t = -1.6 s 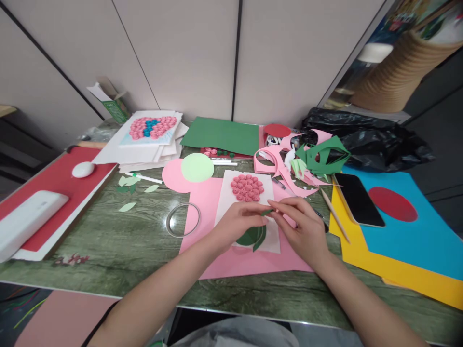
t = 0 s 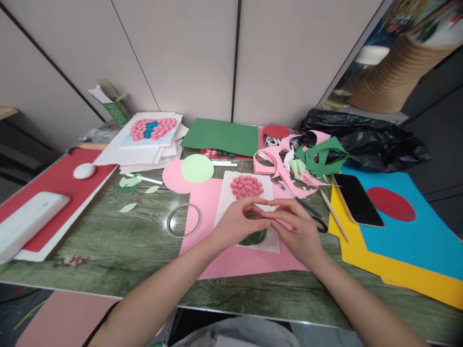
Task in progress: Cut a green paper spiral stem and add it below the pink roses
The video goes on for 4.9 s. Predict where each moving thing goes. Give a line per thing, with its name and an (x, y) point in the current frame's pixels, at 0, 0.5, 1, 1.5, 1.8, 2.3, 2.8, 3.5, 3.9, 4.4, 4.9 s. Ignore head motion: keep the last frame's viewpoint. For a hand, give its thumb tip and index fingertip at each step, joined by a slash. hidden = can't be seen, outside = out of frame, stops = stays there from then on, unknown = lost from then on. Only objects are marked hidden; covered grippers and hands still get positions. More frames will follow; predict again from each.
green paper spiral: (253, 236) (255, 239) (256, 241) (254, 235) (250, 235) (259, 242) (263, 235) stops
left hand: (271, 224)/(270, 205) (276, 230)/(274, 211) (278, 237)/(277, 216) (273, 226)/(273, 209) (274, 211)/(276, 193) (310, 167)/(313, 135) (288, 189)/(305, 167) (284, 167)/(293, 134) (296, 168)/(296, 136) (287, 180)/(297, 147) (294, 168)/(292, 127)
right hand: (271, 218)/(262, 215) (271, 219)/(276, 224) (269, 223)/(276, 229) (269, 221)/(270, 224) (272, 208)/(265, 206) (297, 154)/(305, 163) (283, 182)/(296, 187) (289, 164)/(273, 168) (287, 163)/(290, 166) (279, 172)/(286, 179) (290, 167)/(275, 164)

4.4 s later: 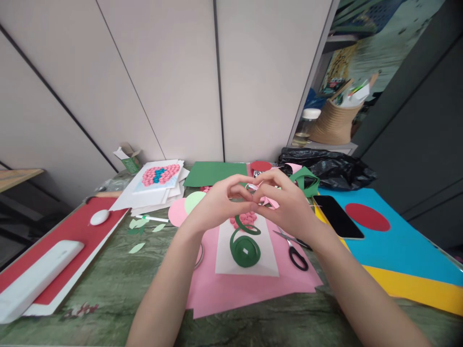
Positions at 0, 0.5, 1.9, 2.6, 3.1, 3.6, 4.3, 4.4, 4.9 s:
left hand: (256, 206)/(260, 185) (256, 198)/(254, 175) (261, 197)/(260, 176) (261, 198)/(264, 179) (262, 206)/(266, 183) (261, 199)/(263, 178) (257, 196)/(259, 175) (258, 195)/(260, 175) (263, 197)/(264, 178)
right hand: (253, 201)/(257, 205) (257, 197)/(247, 197) (258, 197)/(260, 198) (259, 194)/(258, 198) (261, 199)/(268, 204) (258, 197)/(260, 199) (259, 193)/(246, 194) (259, 193)/(247, 194) (261, 194)/(264, 200)

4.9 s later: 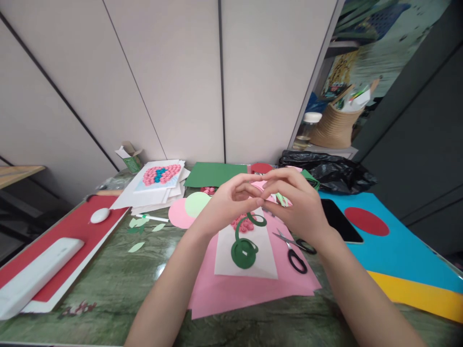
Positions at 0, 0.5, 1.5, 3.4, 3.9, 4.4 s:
right hand: (263, 196)/(265, 202) (260, 201)/(266, 205) (260, 191)/(254, 193) (260, 197)/(267, 200) (258, 201)/(266, 203) (257, 202)/(265, 204)

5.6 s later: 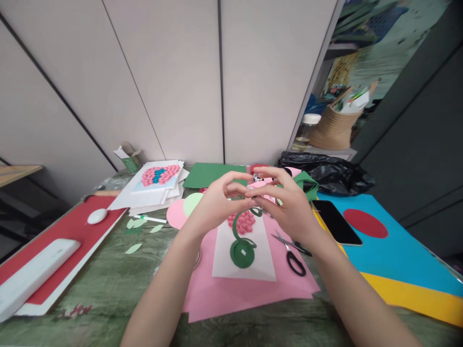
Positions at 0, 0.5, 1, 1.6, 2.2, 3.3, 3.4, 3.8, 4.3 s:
left hand: (257, 203)/(252, 182) (261, 211)/(263, 189) (259, 205)/(261, 187) (259, 204)/(259, 185) (268, 210)/(269, 190) (254, 201)/(258, 183) (254, 201)/(257, 183) (260, 203)/(258, 183) (263, 203)/(262, 184)
right hand: (257, 196)/(246, 198) (260, 201)/(262, 206) (257, 201)/(258, 206) (257, 198)/(250, 202) (260, 203)/(267, 210) (257, 200)/(246, 199) (257, 199)/(245, 199) (260, 197)/(251, 197) (258, 200)/(259, 203)

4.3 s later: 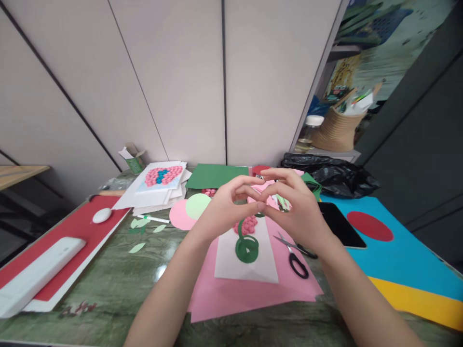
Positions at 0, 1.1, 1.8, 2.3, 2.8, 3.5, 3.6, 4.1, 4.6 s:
green paper spiral: (247, 245) (244, 241) (244, 240) (244, 242) (243, 242) (241, 240) (243, 238) (238, 239) (258, 242)
right hand: (261, 201)/(262, 204) (263, 202)/(268, 207) (264, 201)/(248, 199) (266, 201)/(267, 204) (264, 201)/(265, 203) (264, 199)/(254, 197) (265, 198)/(259, 199) (267, 201)/(270, 206) (266, 201)/(259, 200)

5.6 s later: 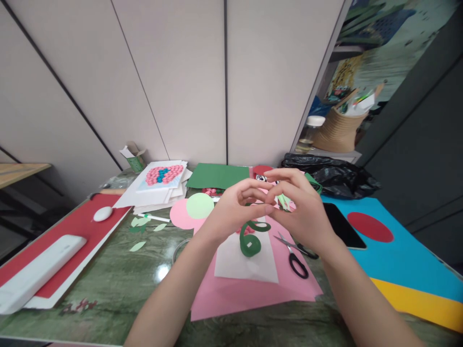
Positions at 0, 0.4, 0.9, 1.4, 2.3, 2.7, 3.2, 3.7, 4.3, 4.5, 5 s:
green paper spiral: (250, 239) (251, 235) (255, 234) (253, 242) (262, 234) (258, 239) (247, 233) (254, 229) (256, 234) (252, 231) (250, 231)
left hand: (275, 208)/(274, 190) (270, 205)/(265, 186) (271, 216)/(272, 190) (273, 207)/(272, 188) (273, 209)/(274, 191) (273, 209)/(273, 191) (268, 204)/(264, 185) (267, 206)/(265, 186) (273, 207)/(272, 188) (269, 206)/(268, 187) (267, 204)/(268, 186)
right hand: (268, 202)/(270, 208) (266, 202)/(255, 200) (267, 203)/(269, 207) (266, 202)/(265, 203) (264, 203)/(269, 209) (264, 204)/(270, 209) (266, 202)/(262, 202) (266, 199)/(259, 200) (265, 202)/(268, 206) (265, 202)/(264, 203) (265, 202)/(257, 203)

